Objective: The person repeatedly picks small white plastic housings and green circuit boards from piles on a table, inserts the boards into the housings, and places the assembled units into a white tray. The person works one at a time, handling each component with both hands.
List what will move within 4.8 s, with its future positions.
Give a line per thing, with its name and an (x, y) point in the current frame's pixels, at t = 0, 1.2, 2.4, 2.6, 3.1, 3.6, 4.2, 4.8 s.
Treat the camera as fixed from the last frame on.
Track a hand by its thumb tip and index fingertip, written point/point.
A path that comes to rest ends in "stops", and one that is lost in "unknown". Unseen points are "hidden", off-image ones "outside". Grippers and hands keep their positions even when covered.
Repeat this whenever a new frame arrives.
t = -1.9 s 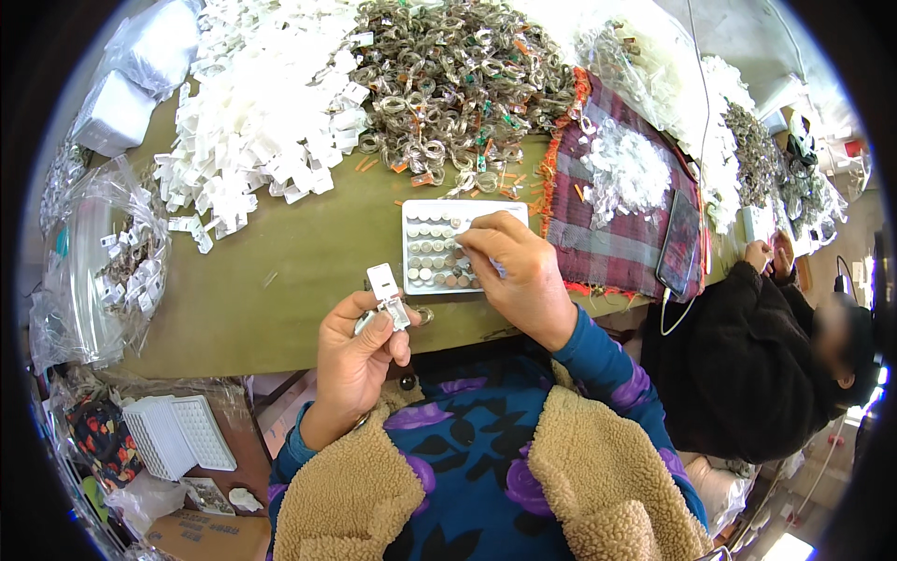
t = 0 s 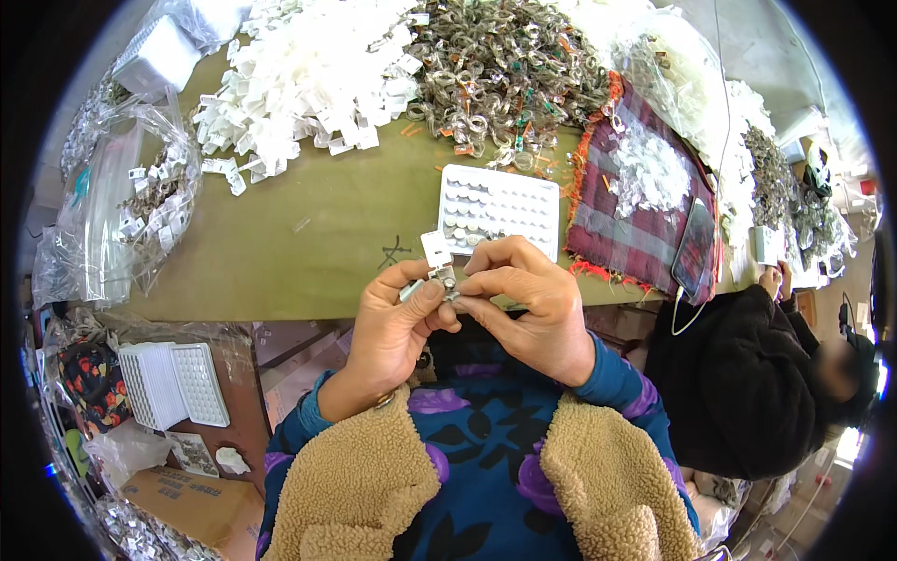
white hinged plastic housing with wire coil: (442, 266) (444, 269) (434, 257) (439, 259) (431, 269) (438, 265) (422, 252) (426, 266)
silver button cell battery: hidden hidden (603, 233) (600, 232) (539, 250) (441, 279) hidden hidden
right hand: (470, 295)/(467, 282) (474, 271)/(470, 255) (613, 242)/(617, 229) (601, 239)/(606, 229) (591, 244)/(599, 242) (453, 290)/(457, 277) (455, 308)/(437, 270) (571, 265)/(569, 249)

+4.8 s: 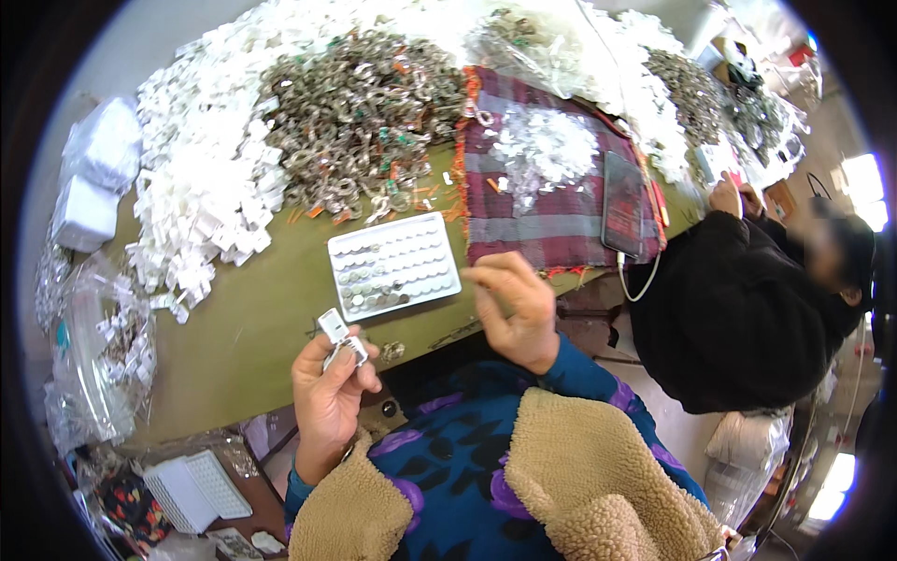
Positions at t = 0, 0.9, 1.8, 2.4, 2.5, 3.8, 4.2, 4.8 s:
white hinged plastic housing with wire coil: (342, 338) (340, 336) (367, 352) (346, 354) (357, 350) (473, 344) (464, 352) (402, 362)
closed white plastic housing: (331, 359) hidden hidden hidden hidden hidden (441, 346) (372, 369)
small clear plastic tab: hidden hidden hidden hidden hidden hidden (514, 215) (412, 352)
left hand: (343, 352)/(351, 327) (339, 345)/(352, 326) (352, 356)/(363, 341) (348, 367)/(352, 355) (360, 368)/(366, 355) (455, 332)/(466, 331) (454, 344)/(460, 334) (382, 360)/(397, 341)
right hand: (478, 286)/(467, 272) (406, 275)/(384, 262) (377, 352)/(361, 343) (366, 335)/(353, 317) (356, 342)/(357, 330) (546, 233)/(549, 225) (519, 225)/(524, 222) (418, 350)/(417, 342)

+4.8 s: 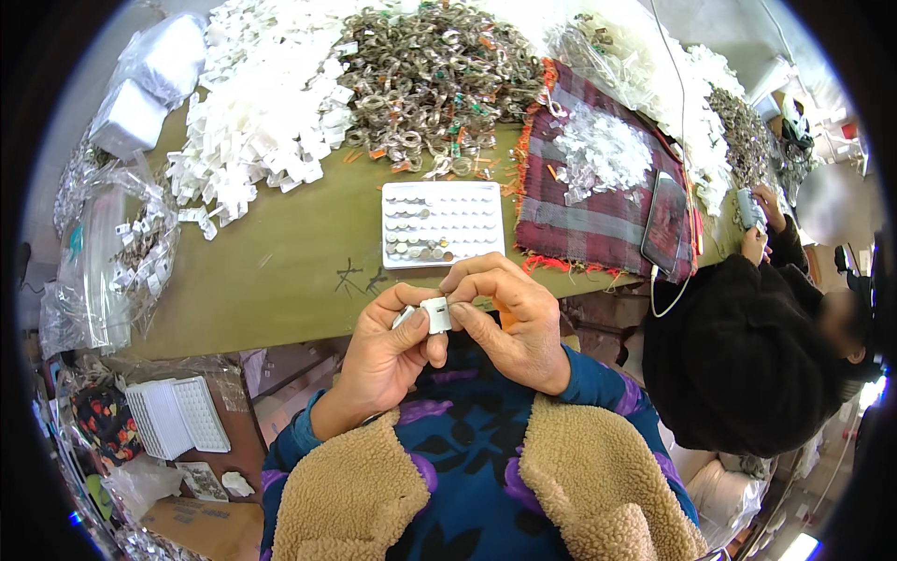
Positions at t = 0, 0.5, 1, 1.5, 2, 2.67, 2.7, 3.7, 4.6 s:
white hinged plastic housing with wire coil: (436, 316) (431, 319) (422, 299) (382, 305) (378, 292) (401, 354) (401, 354) (372, 317) hidden
closed white plastic housing: (402, 317) (398, 321) (390, 301) hidden hidden (383, 352) (383, 352) hidden hidden
green circuit board with wire coil: hidden hidden hidden hidden (402, 262) (402, 307) (401, 307) (431, 319) (436, 317)
left hand: (416, 310)/(434, 295) (414, 312)/(431, 299) (406, 290)/(423, 280) (367, 286)/(381, 287) (363, 272)/(388, 263) (386, 313)/(402, 326) (386, 311)/(403, 325) (401, 317)/(395, 299) (222, 229)/(215, 237)
right hand: (456, 307)/(456, 299) (455, 316)/(456, 308) (454, 270)/(449, 259) (452, 158)/(445, 159) (422, 285)/(418, 269) (408, 293)/(393, 288) (405, 296)/(390, 291) (434, 309)/(431, 304) (439, 321)/(438, 308)

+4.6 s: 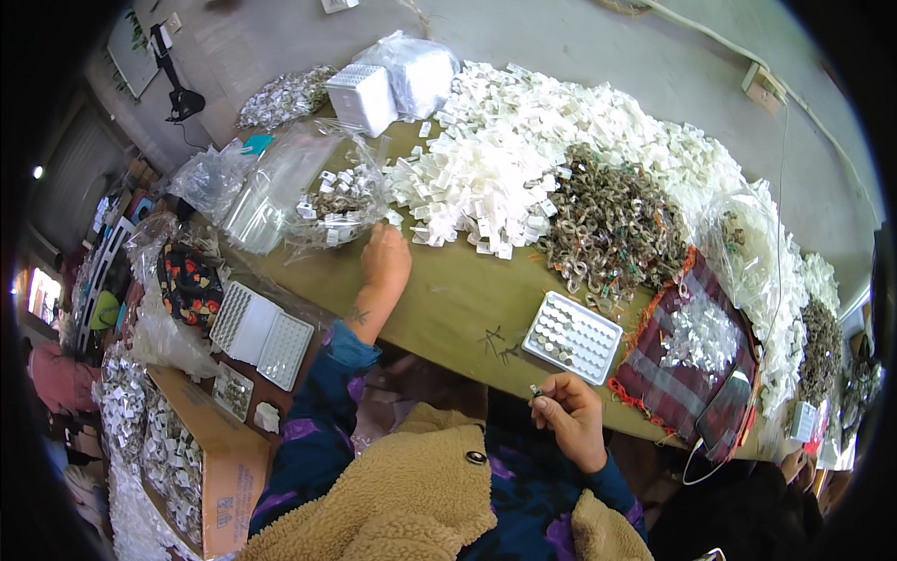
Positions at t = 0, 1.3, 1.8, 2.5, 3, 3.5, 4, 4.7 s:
white hinged plastic housing: (383, 229) (517, 357) (514, 348) (514, 354) (500, 372) (499, 369) (496, 372) (521, 379)
green circuit board with wire coil: (537, 397) (536, 389) (521, 366) (518, 372) (515, 377) (516, 379) (527, 396) (517, 392)
left hand: (403, 241)/(395, 242) (515, 370)/(522, 361) (505, 359)/(517, 355) (508, 367)/(517, 358) (517, 387)/(508, 369) (513, 379)/(500, 369) (510, 384)/(499, 371) (511, 391)/(520, 384)
right hand: (537, 401)/(541, 392) (532, 378)/(534, 377) (517, 383)/(531, 362) (519, 396)/(529, 368) (516, 398)/(531, 347) (524, 391)/(528, 389) (520, 389)/(518, 399) (529, 387)/(537, 382)

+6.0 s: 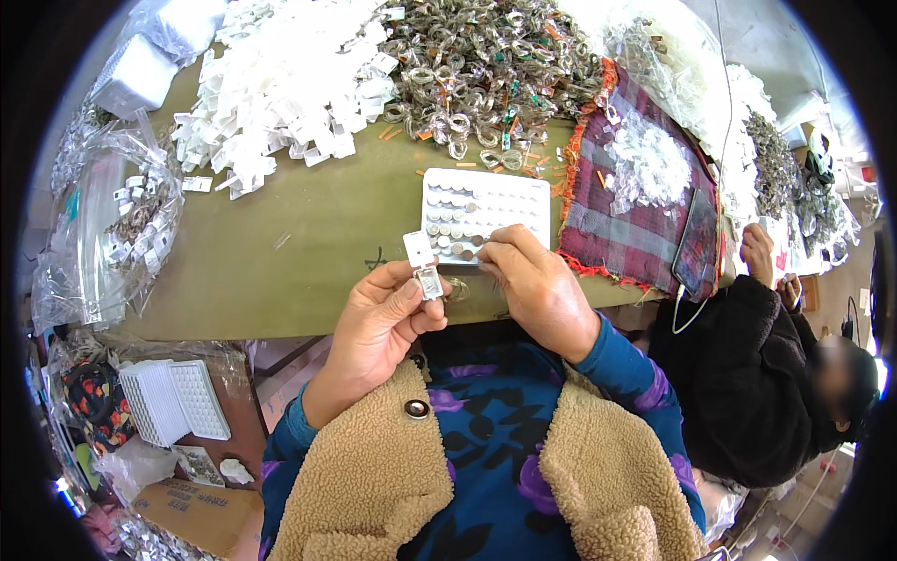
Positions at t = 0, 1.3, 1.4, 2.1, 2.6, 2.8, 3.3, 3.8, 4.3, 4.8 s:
white hinged plastic housing: (423, 265) (422, 277) (419, 279) (421, 265) (428, 296) (414, 294) (442, 317) (461, 330) (524, 343) (507, 320)
green circuit board with wire coil: (447, 290) (444, 297) (441, 295) (446, 281) (441, 324) (446, 329) (458, 341) (504, 349) (545, 355) (530, 322)
small clear plastic tab: hidden hidden hidden hidden hidden hidden hidden hidden (609, 206) (562, 258)
left hand: (409, 281)/(429, 266) (422, 292)/(430, 282) (420, 292)/(428, 283) (412, 280)/(427, 265) (410, 305)/(431, 296) (400, 305)/(421, 295) (439, 335)/(450, 322) (446, 312)/(464, 314) (521, 337)/(521, 329) (496, 318)/(506, 298)
right hand: (494, 279)/(483, 256) (485, 260)/(482, 232) (501, 237)/(502, 210) (474, 244)/(479, 231) (443, 317)/(437, 306) (420, 344)/(417, 312) (432, 304)/(446, 306) (487, 358)/(490, 336) (610, 221)/(614, 212) (571, 264)/(571, 259)

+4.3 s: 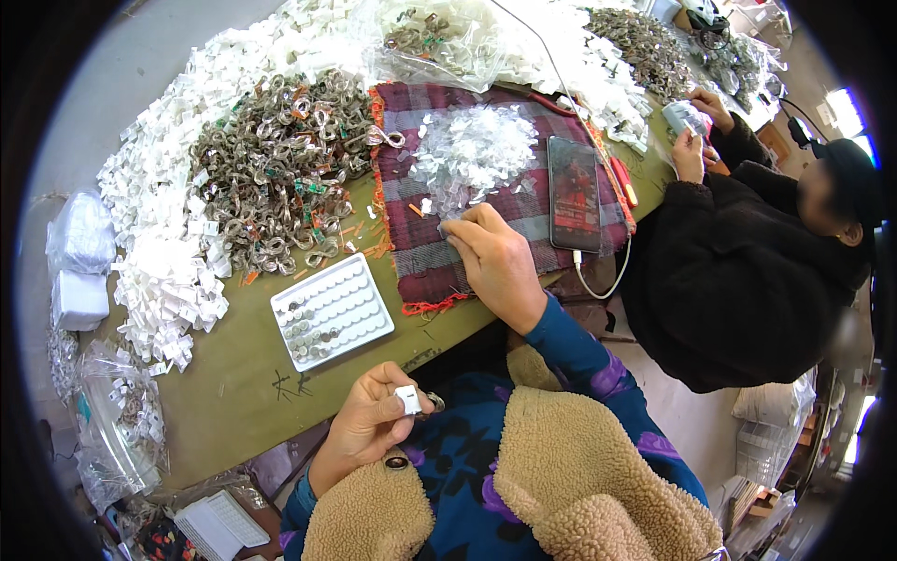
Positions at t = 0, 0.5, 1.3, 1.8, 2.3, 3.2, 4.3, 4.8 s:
white hinged plastic housing: (408, 400) (382, 387) (343, 418) (304, 395) (256, 392) (257, 401) (280, 425) (293, 418)
green circuit board with wire coil: (435, 401) (403, 380) hidden hidden hidden hidden hidden hidden
white hinged plastic housing: hidden hidden hidden hidden (231, 308) (254, 384) (287, 406) (297, 399)
green circuit board with wire coil: hidden hidden hidden hidden hidden (257, 263) (315, 411) (334, 403)
small clear plastic tab: (444, 226) (404, 312) (347, 411) hidden hidden hidden hidden hidden
left hand: (398, 398)/(404, 387) (368, 392)/(376, 369) (331, 423)/(339, 400) (293, 401)/(300, 380) (255, 387)/(260, 374) (253, 394)/(263, 376) (290, 423)/(290, 400) (301, 414)/(302, 392)
right hand: (453, 240)/(451, 228) (415, 313)/(413, 308) (356, 409)/(345, 404) (310, 384)/(294, 378) (247, 307)/(244, 306) (250, 237)/(246, 219) (318, 406)/(304, 395) (328, 395)/(330, 390)

